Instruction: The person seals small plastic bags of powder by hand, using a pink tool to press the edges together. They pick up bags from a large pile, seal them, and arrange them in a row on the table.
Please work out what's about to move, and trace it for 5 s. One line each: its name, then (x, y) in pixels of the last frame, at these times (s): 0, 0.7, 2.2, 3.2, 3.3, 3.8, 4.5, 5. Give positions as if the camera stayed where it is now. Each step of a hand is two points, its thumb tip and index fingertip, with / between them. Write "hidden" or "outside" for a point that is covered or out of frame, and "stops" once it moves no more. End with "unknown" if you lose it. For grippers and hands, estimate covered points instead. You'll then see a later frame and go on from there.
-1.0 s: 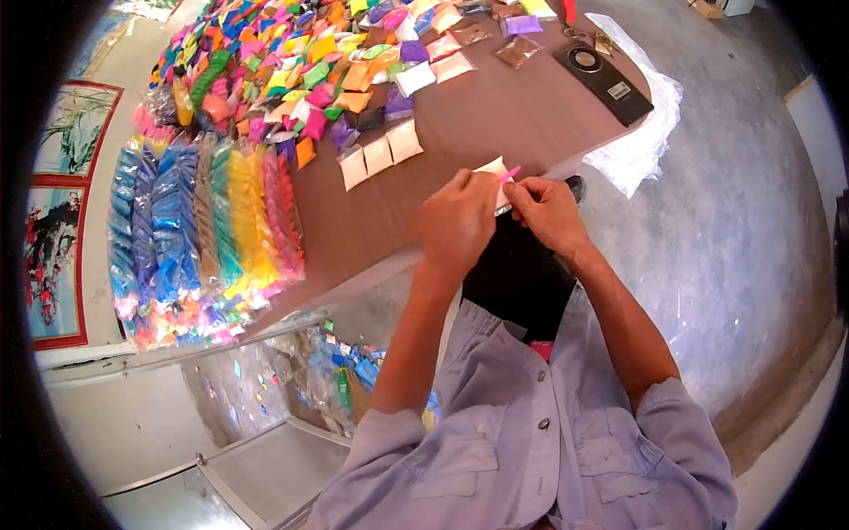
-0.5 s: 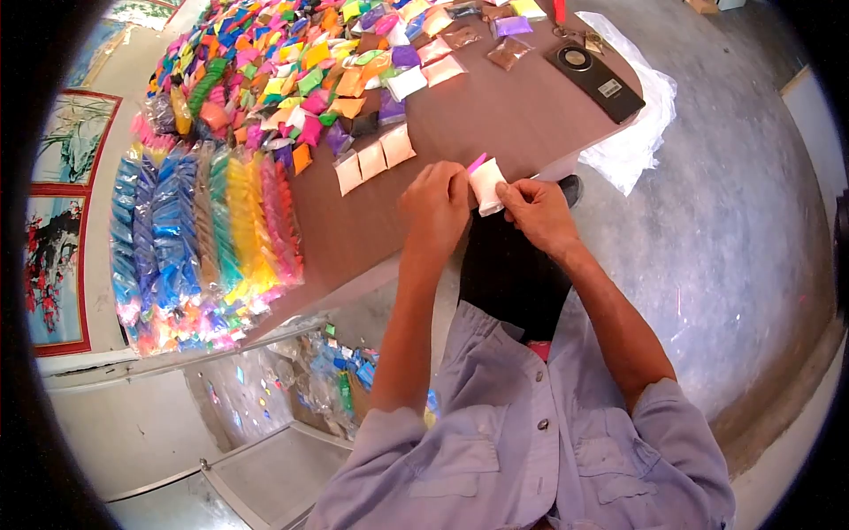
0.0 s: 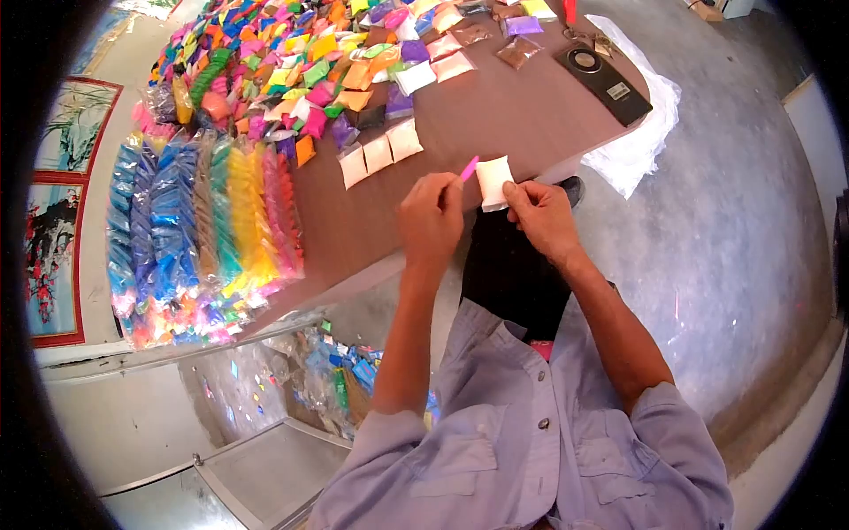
pink plastic tool: (466, 174) (378, 205) (344, 208) stops
small bag of pale peach powder: (494, 183) (509, 156) (491, 174) (429, 125) (431, 124) (358, 151) (348, 163) (346, 163)
left hand: (455, 181)/(454, 183) (372, 214)/(369, 212) (336, 219)/(333, 218) stops
right hand: (506, 186)/(509, 212) (510, 164)/(498, 189) (505, 203)/(478, 171) (431, 142)/(419, 122) (431, 141)/(418, 122) (358, 163)/(348, 151) (346, 177)/(333, 164) (342, 182)/(331, 165)

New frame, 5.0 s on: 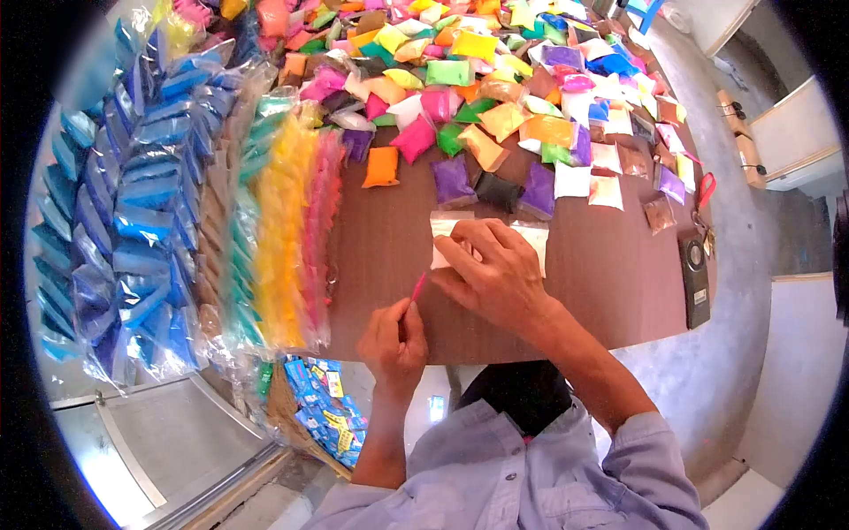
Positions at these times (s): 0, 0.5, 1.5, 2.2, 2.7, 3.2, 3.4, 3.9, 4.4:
pink plastic tool: (415, 293) (403, 294) (394, 304) stops
small bag of cream powder: hidden hidden hidden (455, 11) (448, 23) (557, 146) (556, 160) (570, 284) (586, 306)
left hand: (411, 304)/(408, 301) (398, 310)/(395, 306) (497, 85)/(497, 74) (482, 29)/(468, 24) (442, 22)/(428, 21) (544, 151)/(531, 162) (552, 171)/(538, 177) (576, 280)/(560, 294) (590, 300)/(573, 310)
right hand: (445, 271)/(446, 247) (508, 190)/(517, 180) (514, 199)/(530, 203) (511, 206)/(531, 209) (513, 204)/(535, 207) (558, 166)/(557, 160) (560, 166)/(562, 176) (574, 290)/(575, 289) (602, 292)/(590, 297)

